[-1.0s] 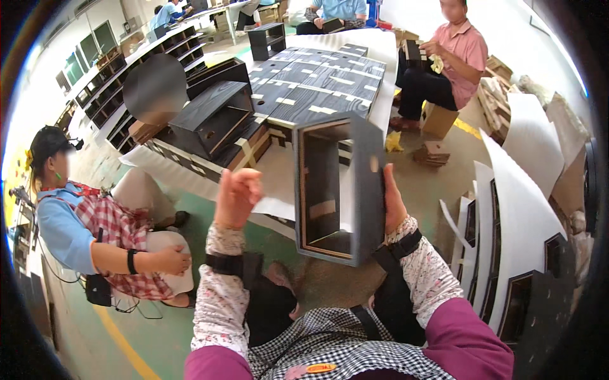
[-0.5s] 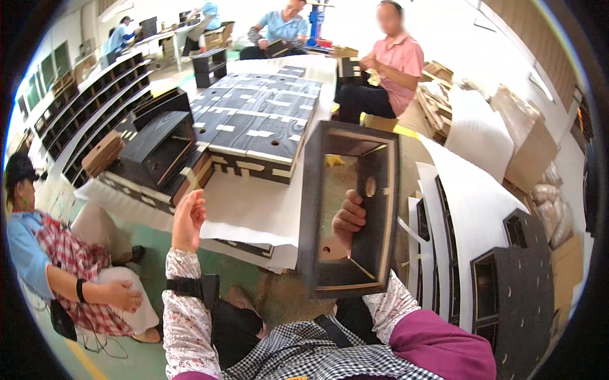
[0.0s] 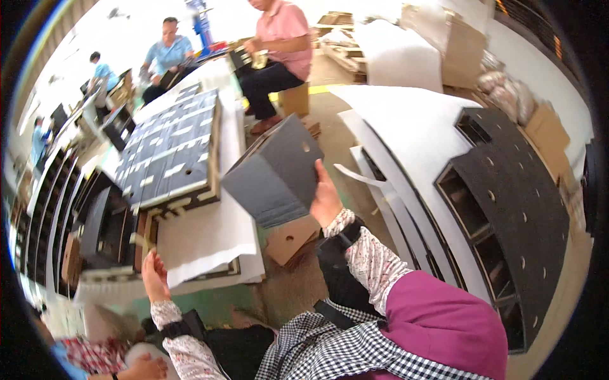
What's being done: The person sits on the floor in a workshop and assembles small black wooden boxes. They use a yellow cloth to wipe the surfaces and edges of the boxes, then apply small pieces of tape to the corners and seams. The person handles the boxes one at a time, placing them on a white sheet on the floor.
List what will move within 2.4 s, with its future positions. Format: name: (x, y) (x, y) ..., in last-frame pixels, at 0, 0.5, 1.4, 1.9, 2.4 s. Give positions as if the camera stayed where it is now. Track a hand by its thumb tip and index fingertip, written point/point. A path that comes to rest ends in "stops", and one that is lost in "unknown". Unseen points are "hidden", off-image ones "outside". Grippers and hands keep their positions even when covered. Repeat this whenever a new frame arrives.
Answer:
black open wooden box with round hole: (274, 173) (348, 134) (456, 126) (449, 128) (424, 134)
left hand: (147, 256)/(151, 251) (150, 244)/(153, 239) (172, 248)/(177, 246) (152, 230)/(158, 225) (89, 234)/(95, 232)
right hand: (318, 160)/(294, 160) (359, 148)/(357, 150) (447, 121)/(452, 126) (411, 65)/(402, 63) (255, 233)/(250, 237)

